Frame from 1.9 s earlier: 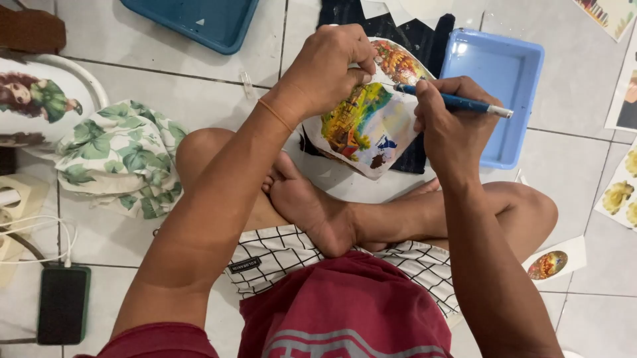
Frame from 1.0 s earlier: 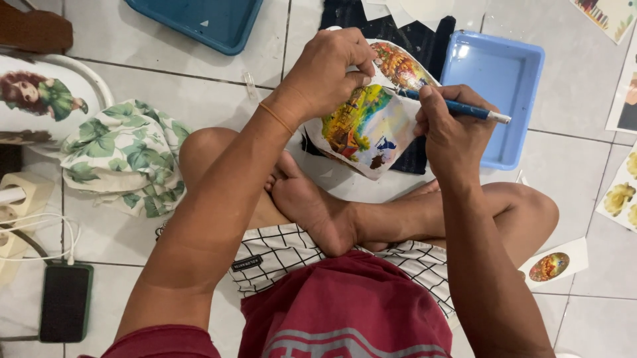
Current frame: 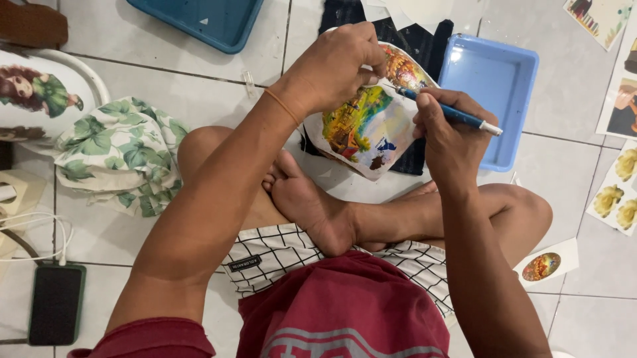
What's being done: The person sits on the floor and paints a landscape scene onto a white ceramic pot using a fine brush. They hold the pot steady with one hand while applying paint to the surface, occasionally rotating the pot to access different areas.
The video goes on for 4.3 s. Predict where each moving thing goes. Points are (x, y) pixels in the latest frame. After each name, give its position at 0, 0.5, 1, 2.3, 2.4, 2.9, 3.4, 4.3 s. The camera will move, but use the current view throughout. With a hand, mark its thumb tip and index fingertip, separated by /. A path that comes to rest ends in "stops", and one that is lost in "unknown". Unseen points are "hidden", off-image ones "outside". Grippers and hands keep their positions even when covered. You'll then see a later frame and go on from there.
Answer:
thin strip of clear film: (385, 82) (385, 80) hidden (292, 93) (289, 94) (276, 103) (267, 106) (258, 139)
left hand: (376, 76)/(381, 74) (372, 65)/(377, 66) (350, 58)/(354, 62) (282, 80)/(283, 85) (277, 87)/(278, 92) (259, 96)/(262, 96) (242, 101)/(248, 101) (230, 142)/(235, 142)
right hand: (423, 92)/(418, 97) (430, 102)/(423, 105) (429, 101)/(424, 105) (432, 100)/(425, 105) stops

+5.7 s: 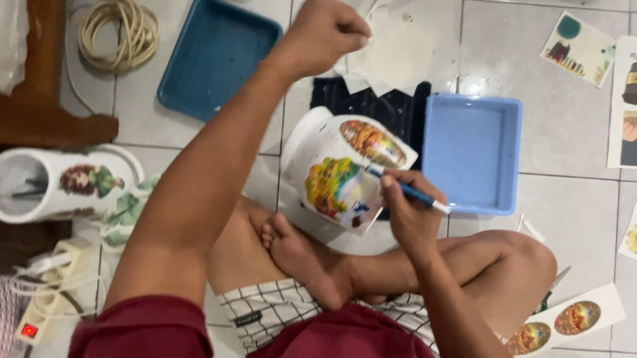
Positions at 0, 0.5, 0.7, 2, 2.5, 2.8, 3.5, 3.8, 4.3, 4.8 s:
white ceramic pot with landscape pictures: (346, 167) (346, 167) (346, 167) (348, 162) (388, 163) (326, 179) (392, 169) (379, 168) stops
blue-handled fine craft tool: (406, 189) (400, 190) (401, 188) (435, 218) hidden hidden (485, 195) (448, 210) stops
left hand: (368, 40)/(366, 40) (383, 33)/(402, 19) (390, 35)/(383, 40) (279, 137)/(292, 131) (298, 127)/(324, 153) (275, 126)/(295, 152) (251, 319)/(208, 305) (329, 262)/(274, 218) (365, 218)/(339, 172) (361, 214)/(342, 173)
right hand: (387, 177)/(387, 175) (382, 179)/(381, 174) (383, 177)/(384, 171) (423, 207)/(420, 199) (425, 187)/(442, 175) unknown

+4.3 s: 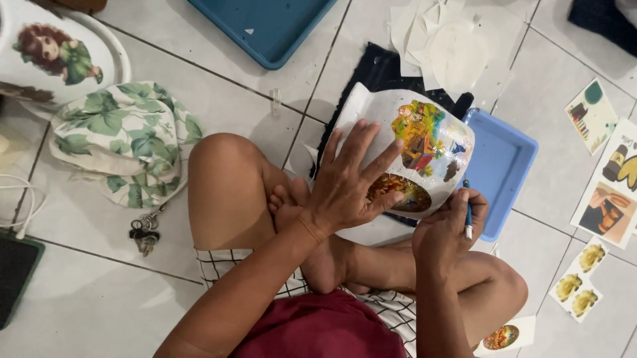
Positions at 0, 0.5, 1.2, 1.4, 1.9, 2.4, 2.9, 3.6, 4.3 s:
white ceramic pot with landscape pictures: (410, 151) (412, 148) (413, 142) stops
blue-handled fine craft tool: (468, 209) (468, 210) (441, 220) (434, 213) (459, 194) (457, 192) (457, 191) (457, 192) (443, 205)
left hand: (407, 198)/(404, 141) (402, 193)/(404, 144) (395, 185)/(403, 153) (393, 184)/(402, 154) (392, 182)/(401, 154) stops
right hand: (470, 200)/(466, 198) (473, 201)/(467, 198) (433, 198)/(439, 191) (423, 185)/(427, 184) (428, 172)/(436, 171) (428, 169)/(431, 169) (426, 168)/(430, 167) (428, 168)/(431, 170) (422, 177)/(428, 181)

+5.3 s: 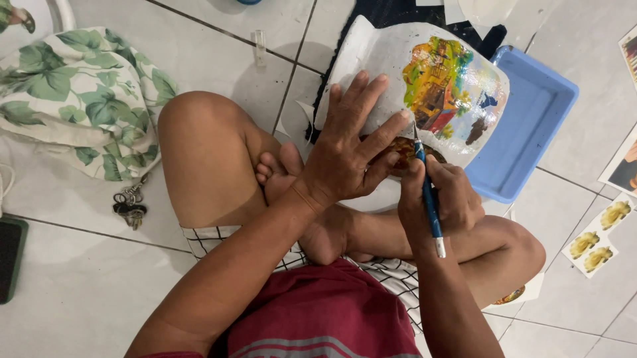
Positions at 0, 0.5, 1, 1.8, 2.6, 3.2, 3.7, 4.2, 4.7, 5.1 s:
blue-handled fine craft tool: (429, 196) (440, 193) (441, 191) (438, 186) (479, 190) (494, 173) (500, 166) (508, 166) (506, 174) (501, 180)
left hand: (397, 153)/(407, 116) (404, 146)/(408, 118) (402, 148)/(407, 118) (398, 155)/(403, 119) (410, 178)/(419, 136) (409, 172)/(419, 136) (410, 168)/(419, 136) stops
right hand: (419, 159)/(426, 165) (425, 162)/(432, 165) (426, 162)/(432, 163) (419, 157)/(426, 154) (447, 160)/(455, 159) (451, 149)/(458, 146) (454, 145)/(461, 144) (460, 143)/(465, 144) (464, 147)/(467, 148) (466, 151)/(468, 157)

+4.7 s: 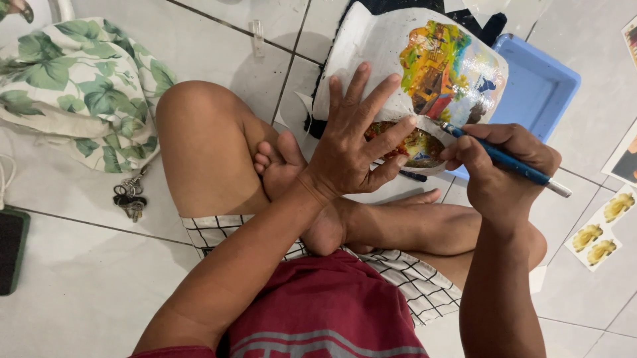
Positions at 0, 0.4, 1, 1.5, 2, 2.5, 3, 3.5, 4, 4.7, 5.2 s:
blue-handled fine craft tool: (504, 159) (498, 165) (489, 176) (486, 180) (489, 182) (498, 178) (521, 164) (540, 146) (546, 120) (549, 114) (549, 120)
right hand: (461, 132)/(465, 134) (463, 136)/(465, 143) (462, 143)/(464, 151) (463, 147)/(461, 155) (466, 148)/(466, 156) (470, 145)/(471, 153) (479, 141)/(482, 144) (479, 129)/(485, 131) (483, 118)/(490, 119) (487, 113)/(491, 115) (495, 116)/(493, 119)

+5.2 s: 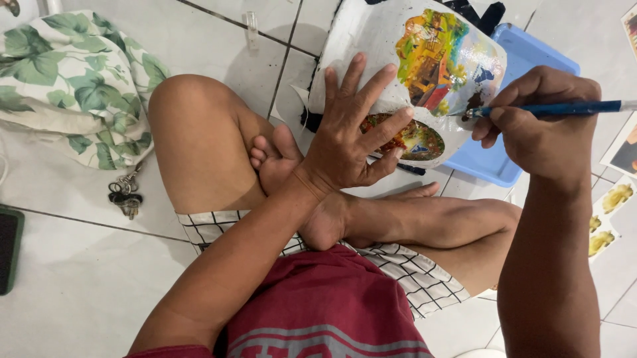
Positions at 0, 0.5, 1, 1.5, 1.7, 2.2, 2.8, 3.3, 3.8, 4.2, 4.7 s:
white ceramic pot with landscape pictures: (414, 78) (415, 77) (414, 76) (416, 77) (416, 77) (414, 76) (419, 84) (422, 87) (425, 87) (422, 85) (430, 81)
blue-handled fine craft tool: (549, 109) (550, 122) (547, 136) (550, 143) (552, 144) (564, 126) (560, 136) (499, 174) (478, 170) (476, 170) (508, 182)
left hand: (401, 143)/(413, 114) (402, 142)/(413, 114) (402, 143)/(413, 114) (401, 143)/(415, 114) (401, 144)/(414, 115) (401, 145)/(413, 114) (404, 150)/(416, 116) (405, 154)/(416, 117) (404, 158)/(414, 108) (402, 153)/(408, 110) (413, 111)/(411, 107)
right hand: (494, 107)/(493, 109) (496, 110)/(499, 120) (501, 123)/(501, 126) (506, 128)/(505, 133) (508, 128)/(508, 133) (508, 115)/(510, 119) (507, 123)/(507, 125) (473, 145)/(474, 144) (455, 144)/(455, 139) (452, 141)/(451, 140) (491, 153)/(489, 151)

